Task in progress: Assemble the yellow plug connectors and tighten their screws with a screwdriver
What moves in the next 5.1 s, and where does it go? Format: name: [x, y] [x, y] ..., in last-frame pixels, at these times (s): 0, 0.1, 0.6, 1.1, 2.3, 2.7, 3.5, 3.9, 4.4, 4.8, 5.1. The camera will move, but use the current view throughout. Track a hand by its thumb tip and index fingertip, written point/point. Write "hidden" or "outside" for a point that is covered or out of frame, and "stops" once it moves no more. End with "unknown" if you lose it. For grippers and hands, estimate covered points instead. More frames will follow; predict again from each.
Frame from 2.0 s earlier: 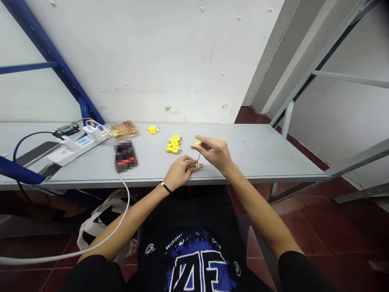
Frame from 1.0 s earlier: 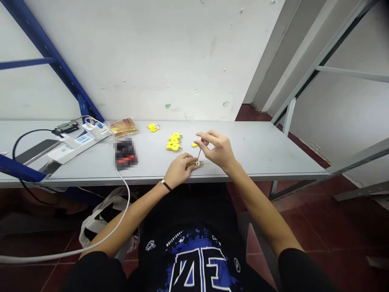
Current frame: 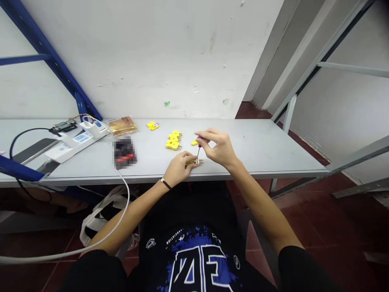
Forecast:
right hand: [198, 139]/[192, 136] [199, 139]/[195, 136] [195, 146]/[185, 137] [196, 141]/[191, 137] [203, 137]/[200, 135] [196, 148]/[190, 144] [190, 140]/[196, 142] [195, 147]/[188, 136] [198, 142]/[192, 136] [198, 142]/[196, 137] [196, 145]/[197, 141]

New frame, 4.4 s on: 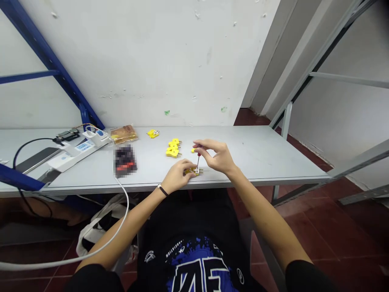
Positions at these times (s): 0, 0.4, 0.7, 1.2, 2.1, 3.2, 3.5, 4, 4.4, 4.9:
yellow plug housing half: [191, 171] [191, 171] [191, 171] [191, 171] [188, 169] [180, 160] [191, 172] stops
white plug insert with metal prongs: [198, 171] [198, 170] [197, 170] [197, 170] [194, 168] [186, 160] [187, 159] [188, 156] [189, 153] [194, 160]
left hand: [196, 174]/[199, 169] [196, 173]/[199, 169] [197, 173]/[199, 168] [196, 173]/[199, 168] [192, 171]/[196, 164] [186, 163]/[186, 157] [195, 175]/[194, 170] [187, 162]/[192, 164] [188, 153]/[187, 150] [186, 155]/[186, 155]
right hand: [198, 150]/[192, 144] [197, 150]/[196, 145] [195, 153]/[196, 149] [197, 147]/[196, 143] [204, 153]/[200, 149] [210, 144]/[201, 142] [207, 149]/[199, 151] [203, 154]/[196, 155] [195, 160]/[190, 153] [195, 164]/[192, 158]

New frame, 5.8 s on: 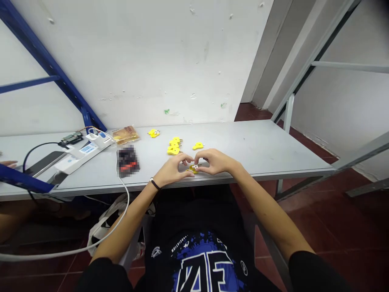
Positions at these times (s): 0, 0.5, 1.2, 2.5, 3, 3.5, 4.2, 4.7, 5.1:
left hand: [196, 174]/[194, 164] [194, 175]/[193, 167] [194, 177]/[192, 167] [193, 175]/[193, 167] [193, 176]/[192, 168] [194, 176]/[193, 167] [188, 164]/[188, 159] [180, 160]/[182, 163] [185, 160]/[183, 161]
right hand: [198, 169]/[197, 167] [196, 172]/[197, 170] [198, 171]/[196, 170] [198, 169]/[195, 170] [198, 169]/[195, 169] [197, 170]/[195, 171] [200, 160]/[196, 160] [213, 145]/[205, 143] [209, 141]/[207, 135]

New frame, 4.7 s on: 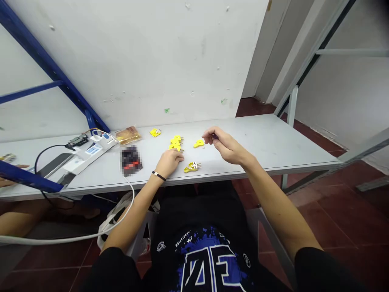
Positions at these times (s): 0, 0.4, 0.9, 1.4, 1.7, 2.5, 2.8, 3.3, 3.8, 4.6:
small purple-handled screwdriver: [211, 136] [209, 141] [210, 139] [206, 143] [206, 144] [205, 143] [206, 142] [211, 141] [211, 146] [208, 155]
left hand: [182, 158]/[184, 161] [187, 158]/[185, 159] [189, 155]/[186, 154] [189, 155]/[187, 154] [190, 155]/[187, 155] [189, 153]/[185, 153] [188, 154]/[186, 150] [198, 171]/[198, 164] [199, 171]/[200, 163] [199, 171]/[201, 163]
right hand: [213, 142]/[204, 140] [208, 137]/[206, 132] [211, 136]/[216, 132] [209, 140]/[214, 137] [204, 144]/[212, 139] [204, 142]/[208, 131] [206, 140]/[210, 130] [212, 136]/[215, 127] [212, 141]/[214, 132] [208, 151]/[209, 145]

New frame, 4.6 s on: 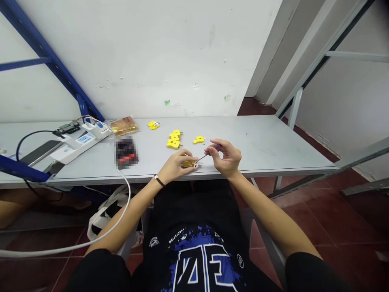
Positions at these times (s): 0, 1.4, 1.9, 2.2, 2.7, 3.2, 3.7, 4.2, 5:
small purple-handled screwdriver: [209, 152] [199, 146] stops
right hand: [209, 149]/[210, 142] [199, 140]/[193, 134] [197, 143]/[193, 139] [191, 145]/[192, 141] [194, 141]/[193, 137] [194, 143]/[183, 133] [190, 143]/[191, 137] [192, 137]/[192, 138] [191, 139]/[188, 131]

